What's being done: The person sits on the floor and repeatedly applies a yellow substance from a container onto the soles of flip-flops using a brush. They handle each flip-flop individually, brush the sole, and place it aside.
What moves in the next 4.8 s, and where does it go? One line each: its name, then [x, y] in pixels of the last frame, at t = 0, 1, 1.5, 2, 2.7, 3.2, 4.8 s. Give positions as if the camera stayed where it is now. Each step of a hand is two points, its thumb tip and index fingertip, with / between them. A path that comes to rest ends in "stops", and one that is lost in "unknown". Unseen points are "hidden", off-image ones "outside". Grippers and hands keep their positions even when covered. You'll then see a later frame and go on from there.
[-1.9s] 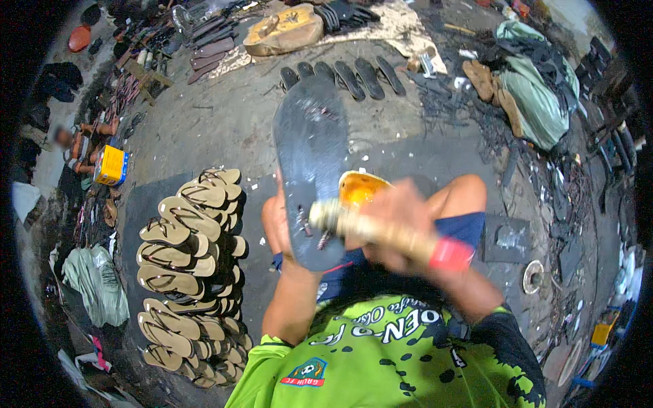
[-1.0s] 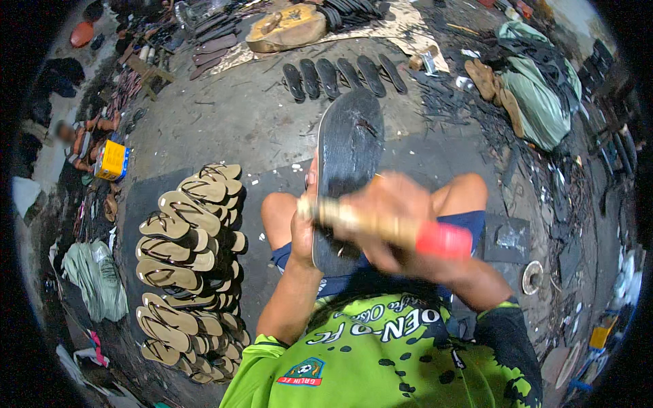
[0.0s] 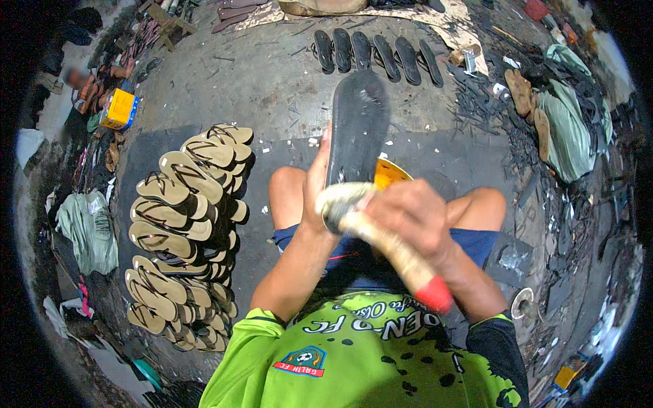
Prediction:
wooden brush with red tip: [386, 243] [455, 195] [401, 175] [405, 164] [398, 156] [515, 95] [417, 184]
white tub of yellow glue: [391, 174] [391, 174] [391, 174] [391, 174] [392, 174] [390, 158] [403, 160]
tan flip-flop with black sole: [356, 148] [309, 54] stops
tan flip-flop with black sole: [207, 150] [207, 150] [207, 150] [207, 150] [207, 150] [207, 150] [274, 188]
left hand: [326, 138]/[347, 119] [302, 55]/[304, 59] [222, 138]/[204, 145] [259, 139]/[236, 136] [372, 193]/[377, 156] [368, 185]/[371, 150] [283, 190]/[276, 176]
right hand: [371, 241]/[365, 219] [439, 197]/[443, 196] [394, 183]/[397, 174] [398, 173]/[408, 156] [395, 164]/[399, 153] [499, 104]/[494, 86] [410, 183]/[418, 190]

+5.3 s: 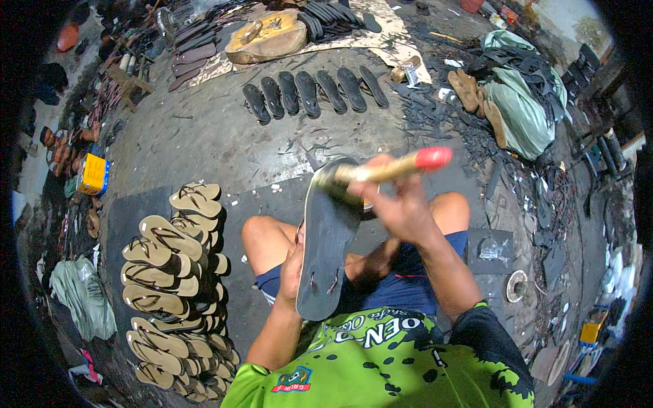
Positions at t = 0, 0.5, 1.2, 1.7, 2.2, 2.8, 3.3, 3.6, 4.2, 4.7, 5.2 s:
wooden brush with red tip: [386, 171] [407, 191] [385, 203] [374, 312] [378, 282] [419, 123] [382, 282] [344, 284] [406, 183] [417, 187] [354, 188]
tan flip-flop with black sole: [329, 240] [322, 237] [311, 230] [293, 212] [318, 224] [330, 244] [289, 190] [297, 189] [269, 189] [240, 112] [238, 112]
left hand: [296, 234]/[323, 219] [286, 261]/[299, 219] [278, 241]/[308, 228] [263, 209]/[293, 197] [279, 207]/[316, 198] [287, 245]/[313, 214] [261, 186]/[298, 168] [273, 176]/[299, 165] [273, 210]/[272, 205] [238, 126]/[231, 126] [207, 196]/[191, 201]
right hand: [353, 200]/[352, 184] [375, 190]/[381, 174] [354, 237]/[348, 219] [356, 297]/[347, 294] [348, 289]/[338, 275] [388, 139]/[388, 125] [348, 273]/[341, 262] [336, 279]/[324, 267] [391, 187]/[390, 186] [402, 186]/[406, 188] [359, 191]/[358, 182]

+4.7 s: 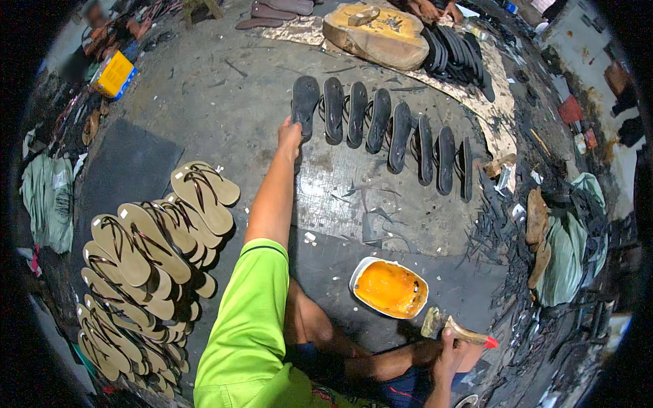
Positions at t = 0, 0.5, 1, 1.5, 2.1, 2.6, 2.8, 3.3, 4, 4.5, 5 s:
wooden brush with red tip: [459, 330] [392, 281] [421, 327] [434, 332] outside [469, 400] [477, 401] outside outside outside [536, 405]
tan flip-flop with black sole: [201, 199] [196, 193] [222, 266] [271, 341] outside outside outside outside outside outside outside
left hand: [291, 122]/[282, 115] [217, 193]/[195, 189] [233, 291]/[221, 266] [270, 322]/[275, 300] [340, 387]/[374, 379] outside/[360, 402] outside/[356, 399] outside/[362, 391] outside [372, 402]/[413, 389] outside/[360, 400]
right hand: [448, 325]/[447, 319] [397, 288]/[400, 277] [408, 331]/[414, 327] [433, 334]/[419, 327] outside [451, 407]/[456, 388] outside/[445, 394] outside outside outside [513, 403]/[528, 402]

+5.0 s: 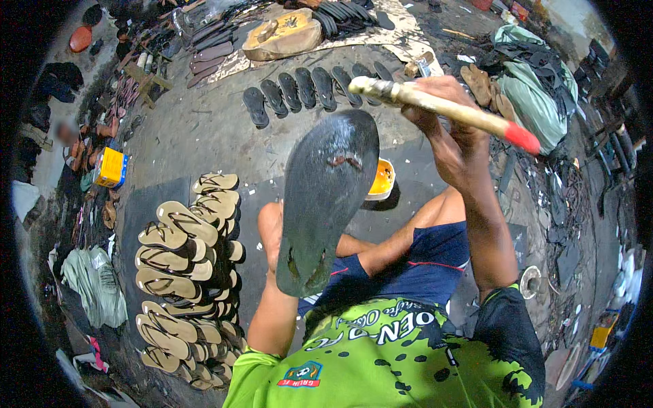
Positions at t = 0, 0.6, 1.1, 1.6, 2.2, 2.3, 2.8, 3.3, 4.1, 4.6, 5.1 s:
wooden brush with red tip: [444, 108] [387, 169] [431, 162] [444, 159] [408, 164] [380, 173] [399, 182] [392, 187] [420, 133] [429, 169] [376, 222]
tan flip-flop with black sole: [324, 199] [328, 173] [290, 167] [233, 130] [239, 115] stops
tan flip-flop with black sole: [215, 183] [215, 183] [215, 183] [215, 183] [215, 183] [215, 183] [221, 161] [268, 217] [351, 218] [318, 200] [309, 187]
left hand: [285, 214]/[312, 198] [286, 166]/[315, 151] [271, 163]/[289, 155] [241, 156]/[238, 153] [232, 144]/[219, 150] [228, 164]/[213, 171] [226, 165]/[223, 169] [279, 227]/[272, 212] [311, 211]/[337, 186] [281, 209]/[311, 193] [271, 193]/[307, 175]
right hand: [402, 114]/[400, 97] [347, 215]/[344, 194] [413, 169]/[413, 163] [437, 157]/[435, 168] [396, 169]/[405, 160] [378, 179]/[382, 163] [390, 189]/[395, 187] [384, 192]/[394, 199] [384, 155]/[386, 141] [395, 175]/[394, 168] [358, 231]/[345, 223]

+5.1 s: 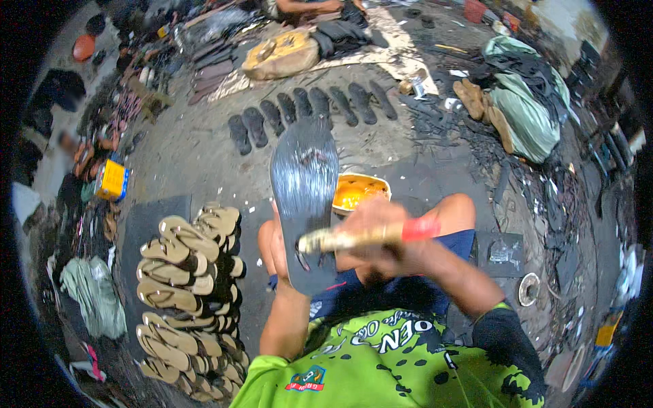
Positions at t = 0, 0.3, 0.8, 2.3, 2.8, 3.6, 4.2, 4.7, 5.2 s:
wooden brush with red tip: [367, 236] [387, 221] [352, 283] [476, 151] [472, 155] [471, 156] [468, 155] [463, 155] [363, 190]
tan flip-flop with black sole: [305, 204] [312, 198] [321, 195] [370, 140] [394, 138] [408, 114] [396, 100] stops
left hand: [269, 210]/[303, 193] [272, 197]/[301, 183] [293, 186]/[322, 177] [356, 128]/[376, 131] [398, 158]/[392, 155] [409, 122]/[407, 119] [397, 108]/[395, 105] [391, 116]/[382, 115] [203, 216]/[187, 219]
right hand: [351, 244]/[338, 237] [357, 249]/[347, 234] [345, 274]/[332, 260] [462, 148]/[459, 146] [468, 150]/[462, 151] [467, 154]/[463, 154] [464, 153]/[460, 153] [460, 154]/[456, 156] [366, 190]/[366, 180]

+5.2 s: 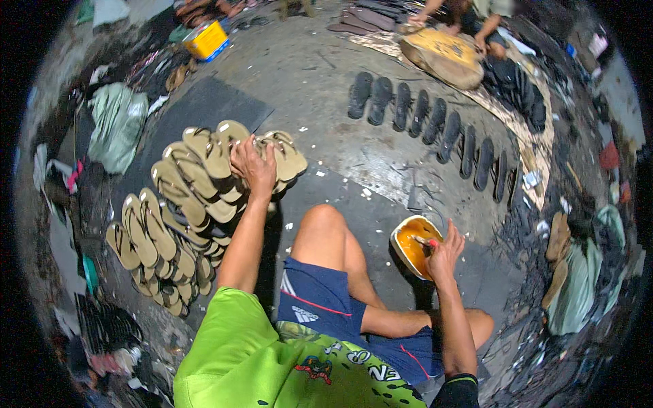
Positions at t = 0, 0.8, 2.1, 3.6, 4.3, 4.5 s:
wooden brush with red tip: [426, 243] [431, 284] [394, 362] [385, 385] [368, 378] [405, 351]
tan flip-flop with black sole: [238, 146] [298, 202] [406, 298] [415, 273] [427, 284] [434, 268]
left hand: [270, 148]/[252, 139] [298, 228]/[293, 220] [378, 269]/[411, 262] [372, 226]/[412, 240] [415, 234]/[447, 240] [414, 221]/[443, 227]
right hand: [429, 246]/[436, 237] [429, 279]/[433, 284] [384, 354]/[389, 350] [380, 370]/[381, 366] [369, 364]/[373, 354] [382, 347]/[392, 339]

